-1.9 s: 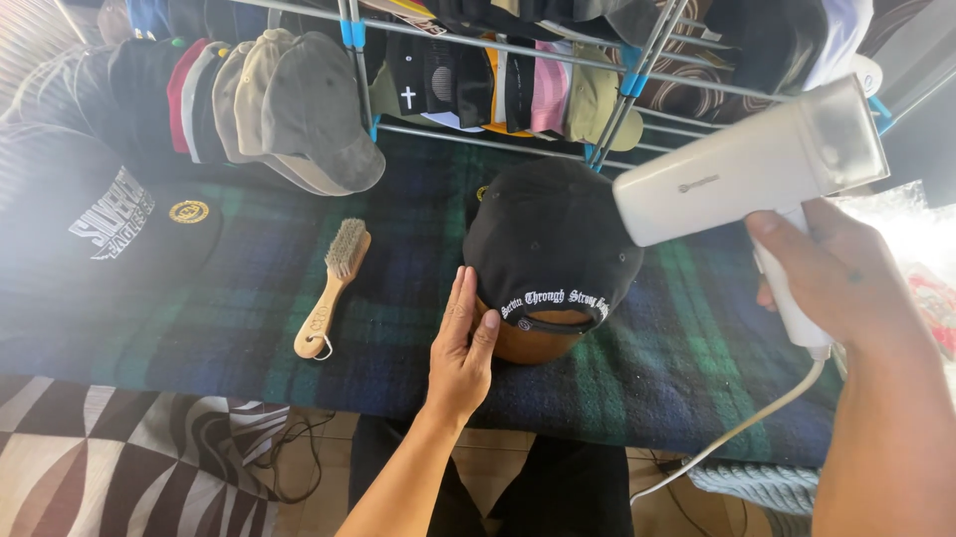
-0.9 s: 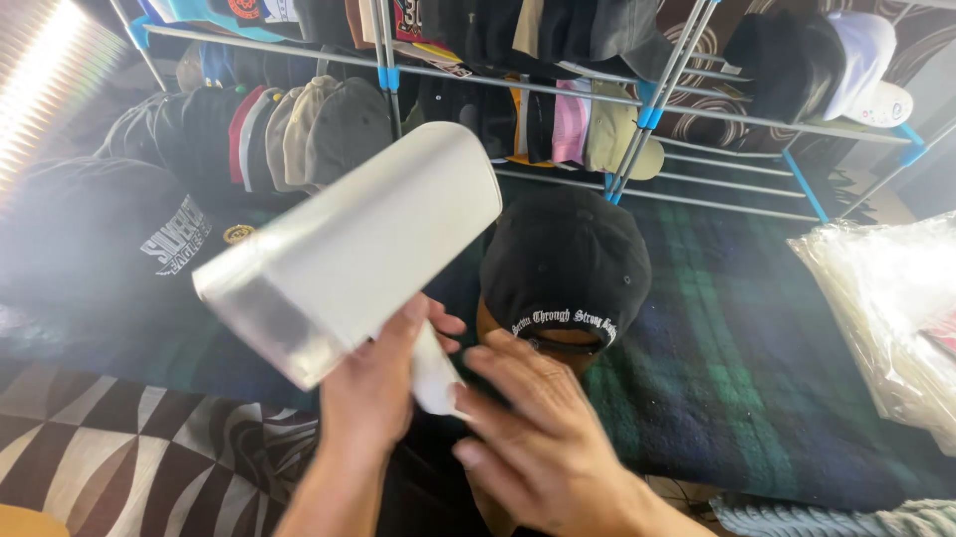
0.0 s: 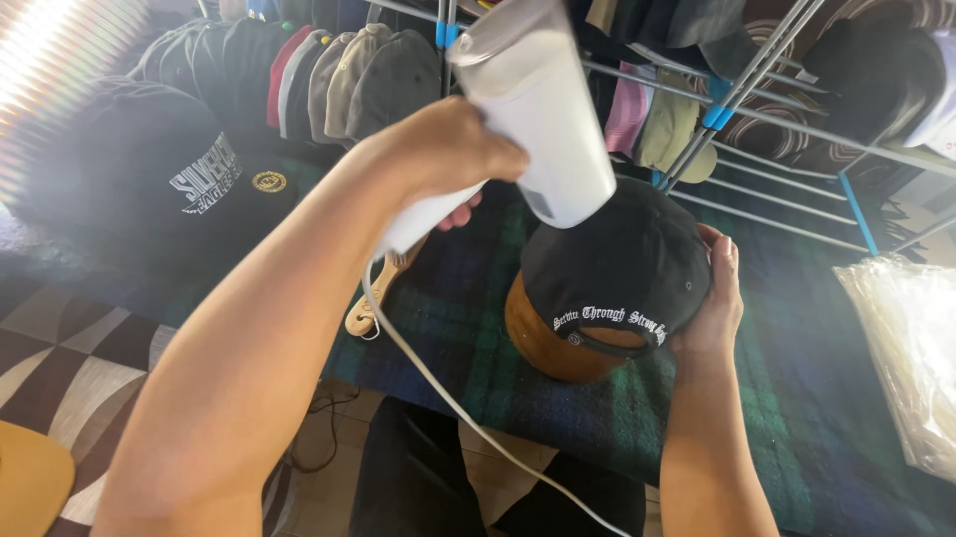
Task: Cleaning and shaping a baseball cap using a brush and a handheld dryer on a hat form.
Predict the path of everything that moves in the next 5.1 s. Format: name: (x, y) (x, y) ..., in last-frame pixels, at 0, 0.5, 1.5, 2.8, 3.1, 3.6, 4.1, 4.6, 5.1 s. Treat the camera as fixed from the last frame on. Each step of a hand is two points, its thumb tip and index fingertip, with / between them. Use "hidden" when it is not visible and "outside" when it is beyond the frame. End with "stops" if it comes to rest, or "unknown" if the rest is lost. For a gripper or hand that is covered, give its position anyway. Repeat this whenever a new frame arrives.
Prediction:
white handheld steamer dryer: (523, 134) (448, 289) (686, 450) (836, 348) stops
black baseball cap with white lettering: (618, 265) (620, 267) (618, 269) (632, 263) (715, 238) (912, 330) (742, 155) (654, 267) (620, 301)
left hand: (516, 170)/(503, 164) (455, 320)/(452, 341) (667, 447)/(656, 425) (568, 410)/(571, 421) (487, 198)/(492, 128) (726, 155)/(747, 118) (637, 190)/(669, 190) (546, 328)/(569, 331) (522, 377)/(547, 366)
right hand: (725, 241)/(696, 231) (740, 254)/(699, 235) (917, 402)/(899, 393) (685, 201)/(694, 184) (772, 122)/(779, 76) (802, 111)/(802, 77) (738, 229)/(732, 210) (702, 373)/(678, 362) (671, 412)/(655, 386)

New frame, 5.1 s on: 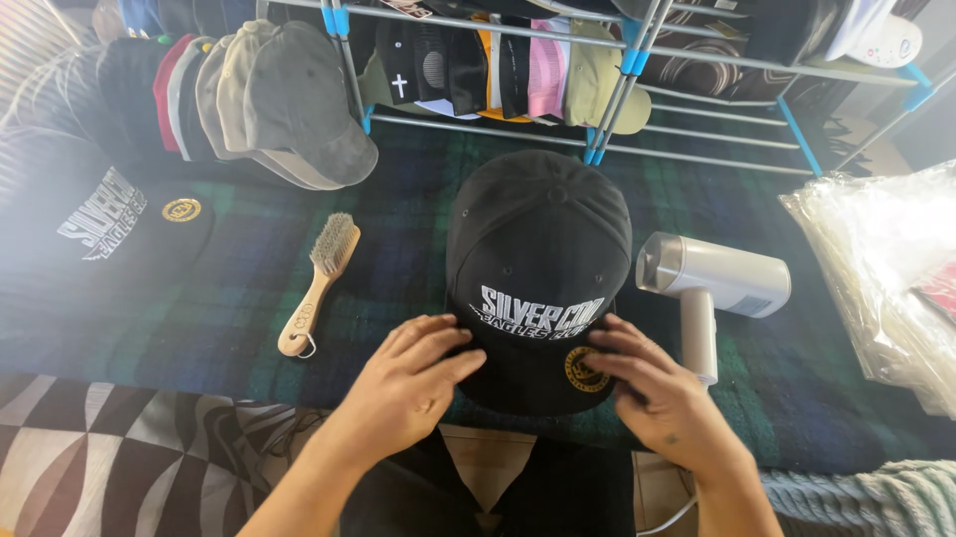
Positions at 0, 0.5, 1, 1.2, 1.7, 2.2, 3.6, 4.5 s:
white handheld steamer dryer: (711, 280) (711, 280) (711, 280) (711, 280) (711, 280) (715, 294) (247, 183) (297, 163)
black baseball cap with white lettering: (538, 276) (536, 276) (537, 244) (536, 250) (537, 255) (538, 260) (538, 260) (542, 253)
left hand: (457, 370)/(480, 353) (445, 247)/(451, 220) (451, 201)/(457, 192) (458, 177)/(453, 150) (462, 171)/(481, 172) (404, 271)/(402, 245) (360, 256)/(349, 267) (374, 209)/(365, 210)
right hand: (615, 375)/(594, 352) (644, 259)/(631, 244) (633, 215)/(620, 201) (634, 194)/(620, 177) (629, 179)/(595, 191) (698, 308)/(723, 294) (623, 274)/(625, 252) (623, 179)/(601, 173)

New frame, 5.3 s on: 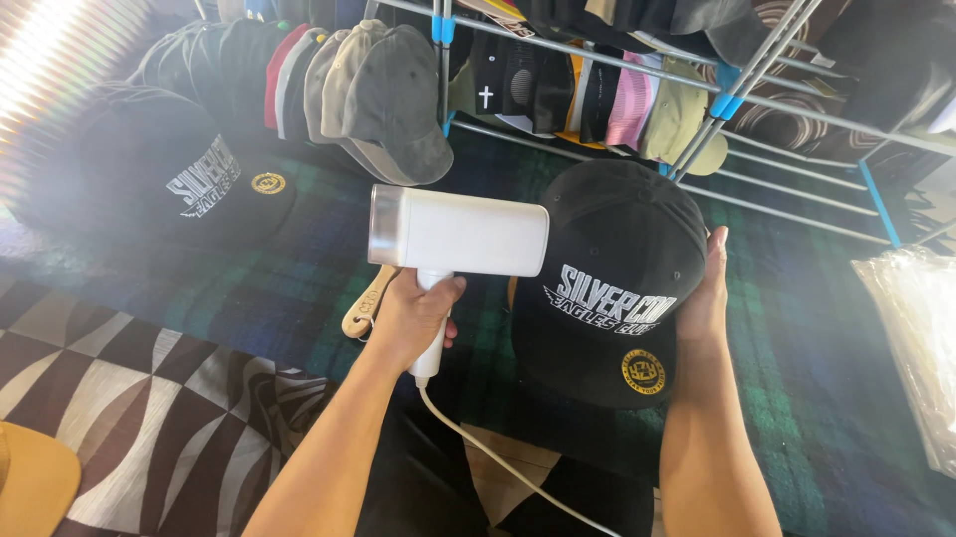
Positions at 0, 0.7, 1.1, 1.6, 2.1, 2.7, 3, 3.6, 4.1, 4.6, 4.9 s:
white handheld steamer dryer: (454, 242) (639, 112) (526, 111) (453, 241) (647, 140) (571, 346) (515, 362) (483, 341) (481, 227) (729, 178) (628, 363)
black baseball cap with white lettering: (612, 280) (608, 284) (613, 283) (623, 283) (614, 286) (641, 261) (624, 273) (616, 277) (624, 281) (616, 299) (628, 241)
left hand: (462, 284)/(452, 288) (602, 159)/(555, 144) (511, 162)/(467, 165) (455, 288)/(435, 288) (593, 221)/(564, 180) (503, 326)/(500, 309) (469, 350)/(472, 326) (436, 332)/(443, 315) (466, 303)/(417, 263) (636, 242)/(604, 197) (544, 326)/(537, 313)
right hand: (721, 228)/(681, 218) (728, 226)/(691, 214) (733, 225)/(698, 207) (740, 218)/(697, 204) (732, 230)/(684, 215) (735, 230)/(696, 215) (730, 233)/(693, 215) (727, 241)/(691, 221) (733, 232)/(691, 215) (728, 235)/(689, 220) (733, 235)/(691, 223)

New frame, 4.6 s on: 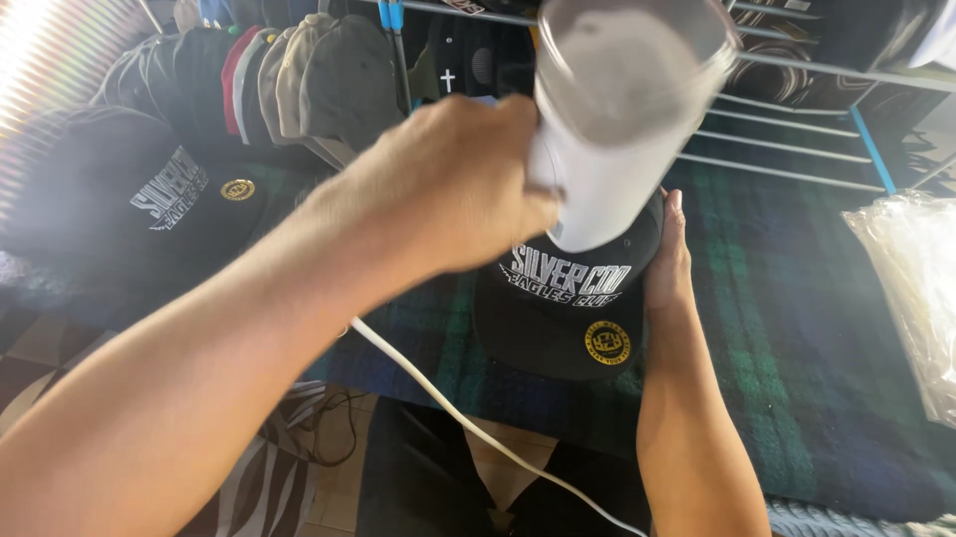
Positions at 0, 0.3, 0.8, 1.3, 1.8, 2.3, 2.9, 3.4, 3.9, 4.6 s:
white handheld steamer dryer: (615, 127) (550, 329) (438, 330) (387, 272) (854, 247) (752, 170) (673, 373) (673, 392) (834, 295) (694, 348)
black baseball cap with white lettering: (568, 268) (573, 208) (568, 244) (566, 256) (566, 256) (565, 253) stops
left hand: (552, 205)/(524, 163) (481, 301)/(470, 287) (385, 309)/(395, 298) (436, 354)/(421, 287) (692, 416)/(710, 320) (501, 333)/(474, 292) stops
right hand: (673, 192)/(644, 182) (677, 192)/(646, 185) (665, 187)/(635, 175) (664, 367)/(632, 343) (781, 312)/(748, 312) (738, 232)/(736, 224) (644, 399)/(651, 375) (698, 430)/(717, 378) (796, 345)/(784, 403) (700, 395)/(715, 343)

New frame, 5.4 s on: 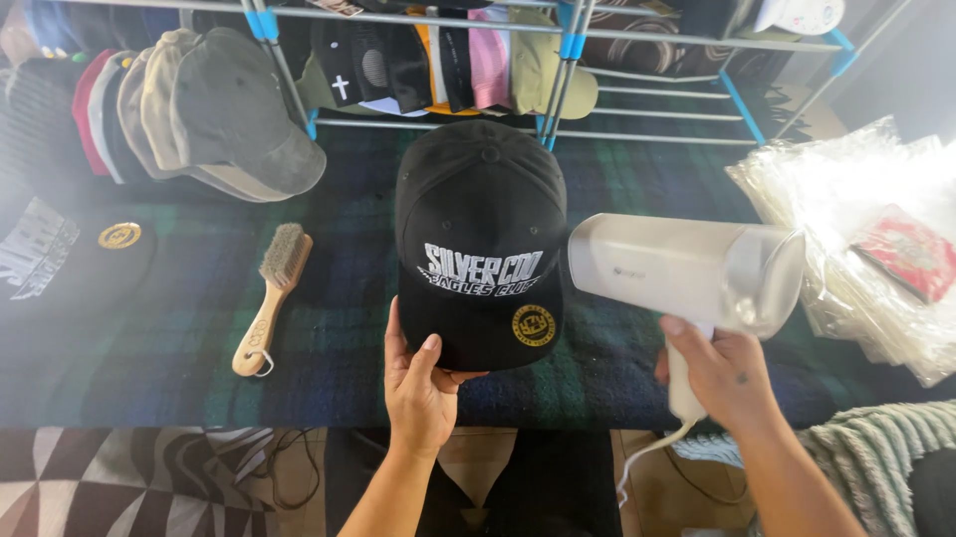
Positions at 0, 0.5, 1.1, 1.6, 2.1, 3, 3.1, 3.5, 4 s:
white handheld steamer dryer: (684, 280) (624, 323) (656, 233) (671, 182) (654, 139) (653, 225) (671, 250) (643, 278) (609, 182)
right hand: (667, 324)/(664, 310) (610, 354)/(590, 355) (652, 248)/(628, 275) (666, 206)/(651, 242) (648, 192)/(657, 209) (660, 238)/(634, 269) (675, 265)/(643, 291) (646, 298)/(608, 320) (605, 182)/(593, 219)

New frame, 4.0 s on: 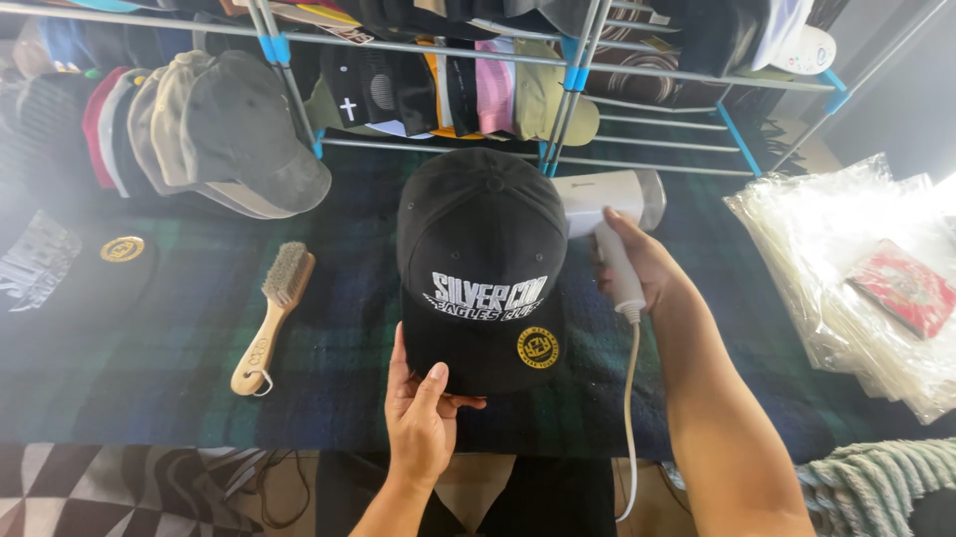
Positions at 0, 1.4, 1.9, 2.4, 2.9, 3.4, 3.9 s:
white handheld steamer dryer: (609, 209) (639, 202) (635, 313) (592, 328) (484, 341) (394, 306) (350, 252)
black baseball cap with white lettering: (481, 270) (480, 269) (480, 267) (481, 266) (480, 252) (483, 247) (487, 231)
left hand: (436, 369)/(401, 327) (435, 368)/(401, 327) (408, 359)/(450, 323) (383, 359)/(447, 318) (370, 370)/(462, 328) (362, 383)/(442, 317) (364, 377)/(440, 324)
right hand: (606, 209)/(594, 245) (650, 218)/(637, 242) (659, 375)/(663, 360) (616, 388)/(611, 357) (506, 404)/(523, 380) (421, 365)/(446, 338) (388, 328)/(405, 287)

